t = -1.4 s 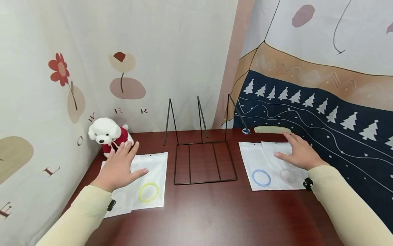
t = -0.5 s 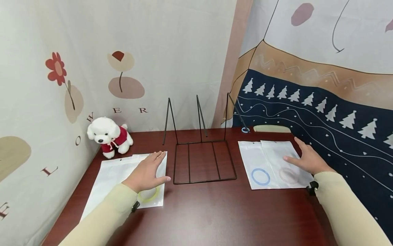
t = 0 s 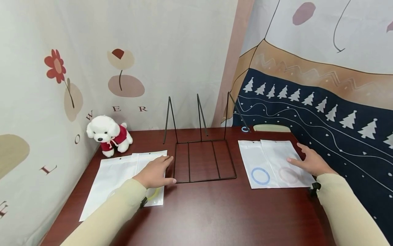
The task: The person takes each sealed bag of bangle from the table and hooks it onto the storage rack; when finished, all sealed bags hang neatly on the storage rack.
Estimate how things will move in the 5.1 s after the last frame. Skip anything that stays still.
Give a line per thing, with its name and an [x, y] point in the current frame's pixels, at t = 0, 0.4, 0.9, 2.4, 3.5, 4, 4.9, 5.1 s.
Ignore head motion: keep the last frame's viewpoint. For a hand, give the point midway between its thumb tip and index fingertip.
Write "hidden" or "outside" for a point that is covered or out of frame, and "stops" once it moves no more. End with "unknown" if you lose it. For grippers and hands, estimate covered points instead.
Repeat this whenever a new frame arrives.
right hand: [289, 153] [290, 156] [294, 158] [294, 159] [294, 160] [292, 157] [292, 154] [292, 154]

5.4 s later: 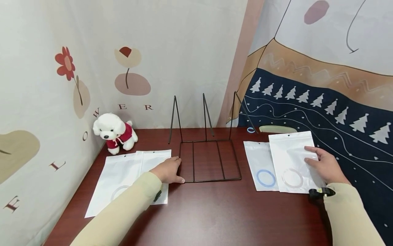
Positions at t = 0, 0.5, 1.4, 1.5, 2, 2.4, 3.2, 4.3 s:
white sealed bag with pink bangle: [295, 163] [293, 161] [283, 153] [281, 152] [272, 152] [269, 155] [267, 159] [266, 157]
right hand: [302, 153] [300, 149] [290, 144] [288, 144] [278, 145] [274, 147] [274, 149] [272, 149]

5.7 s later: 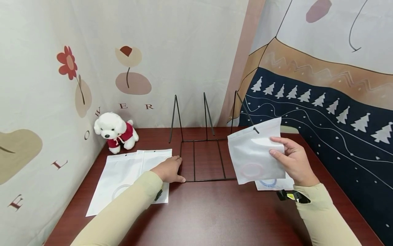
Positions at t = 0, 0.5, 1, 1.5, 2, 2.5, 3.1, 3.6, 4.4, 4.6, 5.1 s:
white sealed bag with pink bangle: [258, 152] [255, 151] [254, 150] [254, 150] [256, 149] [252, 150] [250, 148] [249, 147] [246, 140] [246, 139] [244, 133]
right hand: [266, 144] [263, 144] [262, 143] [264, 139] [266, 133] [263, 130] [261, 128] [259, 124] [255, 117] [254, 115] [251, 110]

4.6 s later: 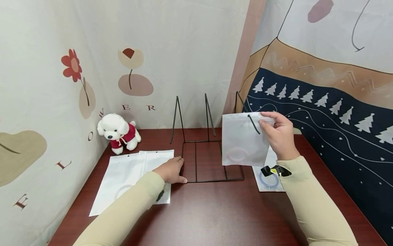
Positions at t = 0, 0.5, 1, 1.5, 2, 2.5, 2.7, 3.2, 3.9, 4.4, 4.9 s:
white sealed bag with pink bangle: [247, 139] [245, 134] [243, 131] [241, 127] [240, 122] [239, 119] stops
right hand: [255, 116] [252, 111] [251, 107] [248, 103] [246, 99] [244, 96] [244, 95] [243, 94] [246, 91] [250, 89] [259, 91]

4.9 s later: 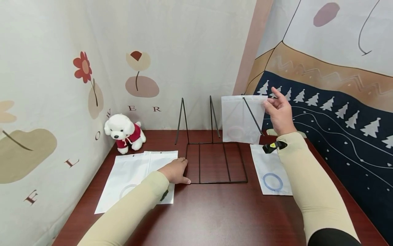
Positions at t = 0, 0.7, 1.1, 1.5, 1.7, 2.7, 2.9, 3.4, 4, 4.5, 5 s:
right hand: [264, 94] [280, 113] [287, 124] [286, 131] [283, 137] [276, 151] [276, 151] [274, 151] [274, 149] [272, 150] [273, 146]

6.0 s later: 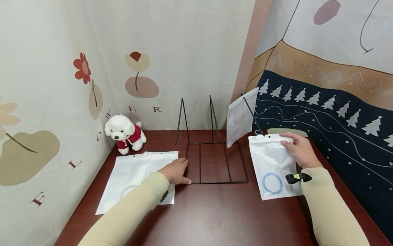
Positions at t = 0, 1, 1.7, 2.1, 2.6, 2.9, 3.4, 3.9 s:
white sealed bag with blue bangle: [274, 166] [269, 161] [266, 161] [263, 163] [256, 164] [248, 166] [237, 165] [225, 164]
right hand: [276, 137] [277, 137] [276, 138] [273, 141] [267, 145] [259, 147] [247, 147] [236, 146]

